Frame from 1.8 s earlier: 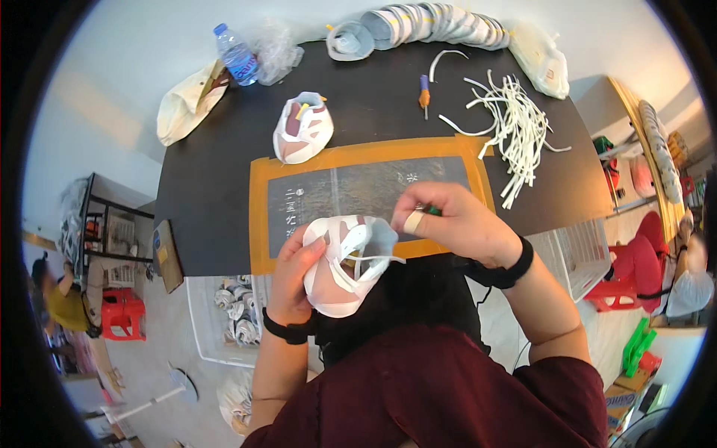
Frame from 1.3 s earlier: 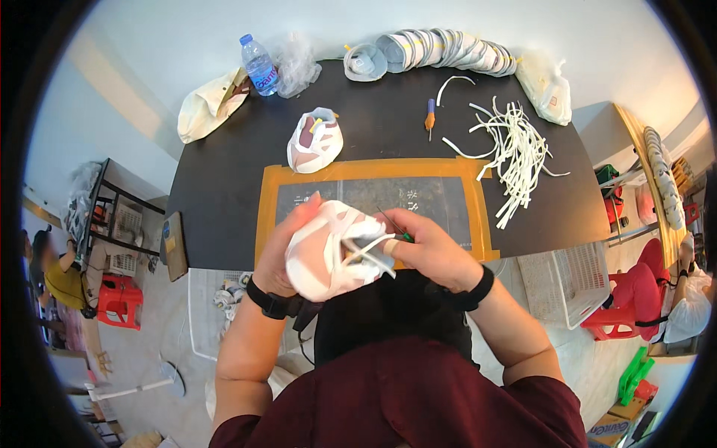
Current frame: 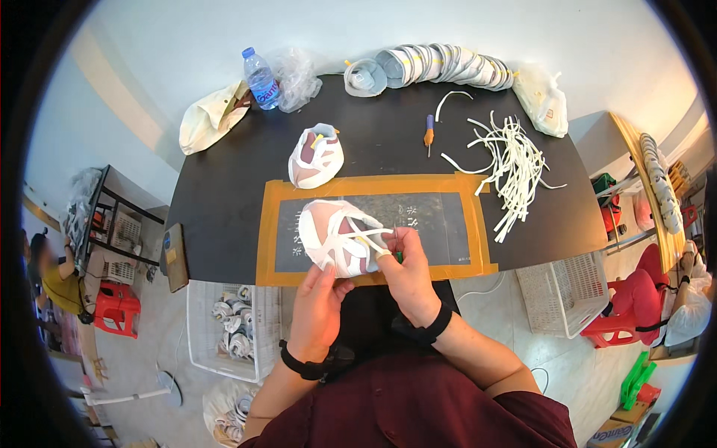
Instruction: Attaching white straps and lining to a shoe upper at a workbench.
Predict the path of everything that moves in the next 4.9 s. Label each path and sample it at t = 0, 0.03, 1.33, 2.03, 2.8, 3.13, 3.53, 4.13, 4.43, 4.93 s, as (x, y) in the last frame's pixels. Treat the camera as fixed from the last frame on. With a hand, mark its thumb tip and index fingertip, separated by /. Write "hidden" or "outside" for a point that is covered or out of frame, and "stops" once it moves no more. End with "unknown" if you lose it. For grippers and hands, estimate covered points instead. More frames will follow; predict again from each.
green-handled lacing hook: (398, 253) (398, 253) (392, 263) (389, 265) (386, 267) (385, 258) (370, 270) (363, 270) (361, 263) hidden
left hand: (326, 264)/(336, 248) (325, 265)/(335, 248) (354, 277)/(347, 257) (358, 275)/(351, 253) (353, 273)/(348, 256) (350, 275)/(346, 259) (350, 269)/(348, 259) (353, 273)/(350, 263) (351, 271)/(349, 263) (346, 272)/(346, 261)
right hand: (377, 251)/(384, 238) (378, 250)/(384, 237) (365, 262)/(367, 260) (369, 257)/(367, 259) (366, 259)/(365, 259) (371, 260)/(368, 262) (378, 280)/(372, 268) (378, 284)/(369, 270) (374, 274)/(373, 265) (355, 266)/(361, 257)

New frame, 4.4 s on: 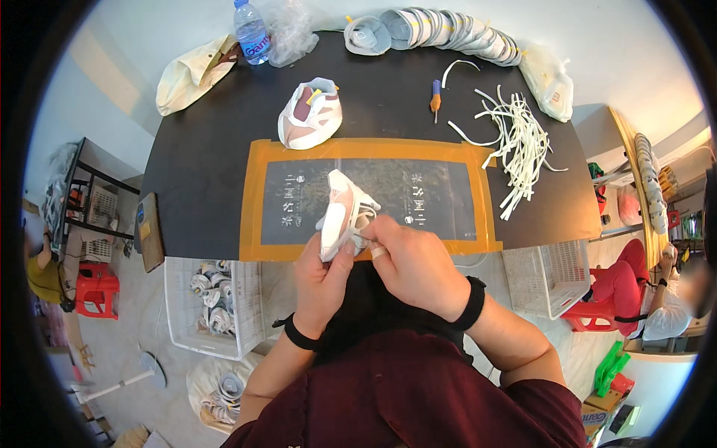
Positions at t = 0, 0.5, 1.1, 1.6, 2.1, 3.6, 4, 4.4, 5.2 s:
white and pink shoe upper: (345, 216) (345, 215) (334, 213) (331, 213) (344, 233) (358, 229) (361, 243) (377, 267) (383, 287)
green-handled lacing hook: (363, 236) hidden hidden (367, 240) (393, 252) (398, 261) (442, 223) hidden hidden
left hand: (349, 245)/(346, 235) (342, 245)/(341, 232) (333, 249)/(338, 233) (324, 231)/(328, 222) (337, 245)/(340, 226) (352, 236)/(352, 227) (342, 238)/(349, 225) (349, 267)/(360, 264) (360, 279)/(373, 273)
right hand: (378, 249)/(376, 239) (354, 239)/(360, 229) (350, 239)/(348, 230) (372, 249)/(379, 240) (375, 252)/(368, 240) (391, 268)/(389, 254) (434, 234)/(432, 231) (432, 268)/(421, 261) (419, 286)/(418, 285)

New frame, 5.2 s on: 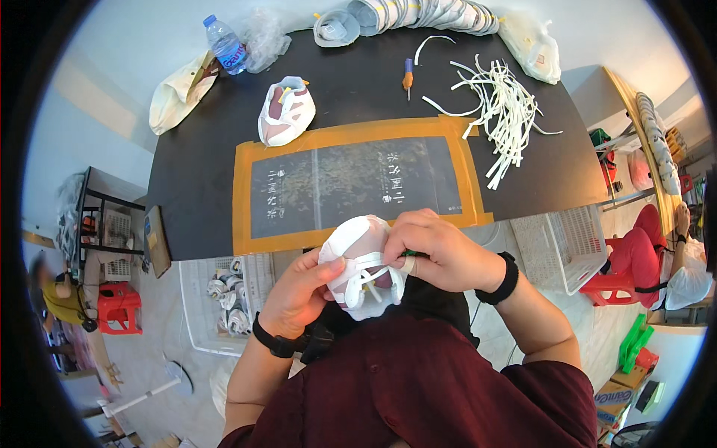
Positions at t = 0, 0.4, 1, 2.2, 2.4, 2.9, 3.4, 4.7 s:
white and pink shoe upper: (362, 267) (354, 262) (338, 195) (307, 226) (305, 215) (319, 225) (331, 232) (331, 230)
green-handled lacing hook: hidden (426, 215) hidden hidden (390, 226) (367, 219) (417, 182) (375, 218)
left hand: (338, 260)/(354, 255) (332, 250)/(343, 244) (276, 214)/(295, 195) (332, 263)/(319, 229) (299, 241)/(294, 208) (311, 257)/(309, 222) (315, 244)/(314, 214) (327, 243)/(327, 217)
right hand: (398, 264)/(396, 262) (394, 222)/(396, 215) (393, 182)/(361, 173) (345, 220)/(332, 209) (360, 226)/(376, 204) (363, 224)/(369, 209) (416, 185)/(406, 187) (350, 225)/(352, 224)

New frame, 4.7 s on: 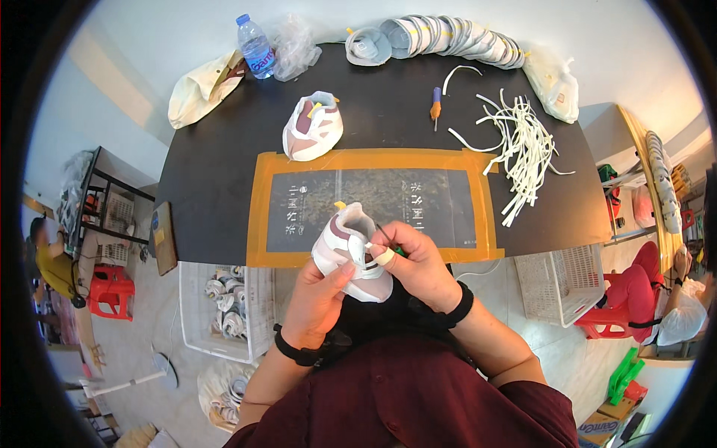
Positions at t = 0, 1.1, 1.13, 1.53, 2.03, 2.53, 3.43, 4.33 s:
white and pink shoe upper: (351, 253) (343, 249) (344, 249) (343, 247) (328, 238) (326, 239) (331, 224) (331, 218)
green-handled lacing hook: (395, 246) (390, 259) (391, 259) (388, 259) (365, 261) (362, 259) hidden hidden
left hand: (345, 266)/(347, 240) (351, 268)/(346, 243) (351, 268)/(347, 244) (355, 265)/(352, 247) (344, 257)/(339, 239) (343, 255)/(343, 243) (344, 243)/(344, 224) (344, 237)/(345, 219)
right hand: (370, 251)/(372, 250) (364, 264)/(369, 258) (365, 264)/(370, 258) (367, 263)/(369, 257) (373, 272)/(369, 257) (371, 265)/(366, 255) (355, 246)/(362, 232) (352, 235)/(355, 226)

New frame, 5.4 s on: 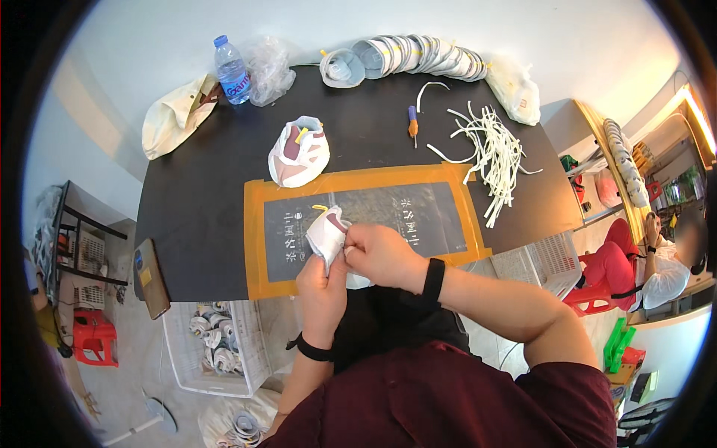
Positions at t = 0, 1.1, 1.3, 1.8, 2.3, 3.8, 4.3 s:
white and pink shoe upper: (329, 241) (358, 287) (359, 286) (354, 287) (363, 282) (403, 245) (399, 240)
left hand: (341, 255)/(338, 252) (350, 290)/(346, 260) (351, 296)/(343, 263) (332, 298)/(333, 266) (328, 295)/(341, 256) (395, 228)/(395, 225) (393, 219)/(391, 214)
right hand: (348, 253)/(349, 249) (370, 285)/(369, 277) (368, 274)/(361, 268) (382, 255)/(374, 252) (392, 320)/(389, 289) (408, 266)/(411, 250) (405, 263)/(401, 233)

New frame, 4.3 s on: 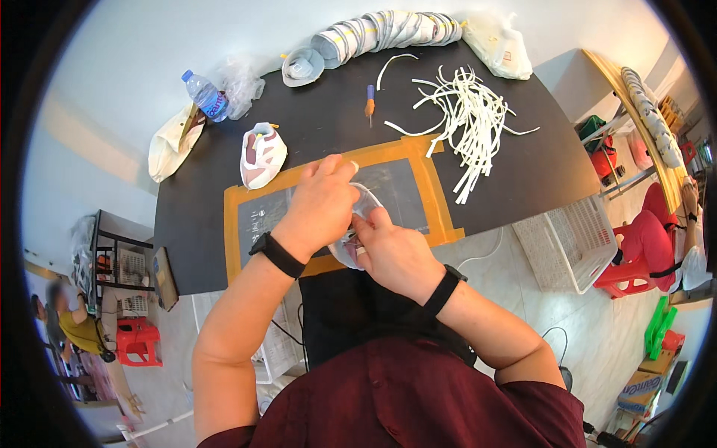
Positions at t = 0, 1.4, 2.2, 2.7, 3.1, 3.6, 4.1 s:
white and pink shoe upper: (356, 226) (341, 223) (340, 222) (342, 224) (340, 225) (343, 230) (344, 230)
left hand: (348, 205)/(347, 201) (338, 203)/(328, 203) (337, 203)/(327, 204) (335, 205)/(325, 208) (336, 206)/(329, 207) (317, 231)/(322, 219) (317, 237)/(316, 231)
right hand: (363, 250)/(359, 219) (353, 246)/(349, 218) (355, 242)/(348, 217) (349, 245)/(349, 219) (348, 242)/(350, 222) (350, 249)/(359, 230) (356, 250)/(355, 237)

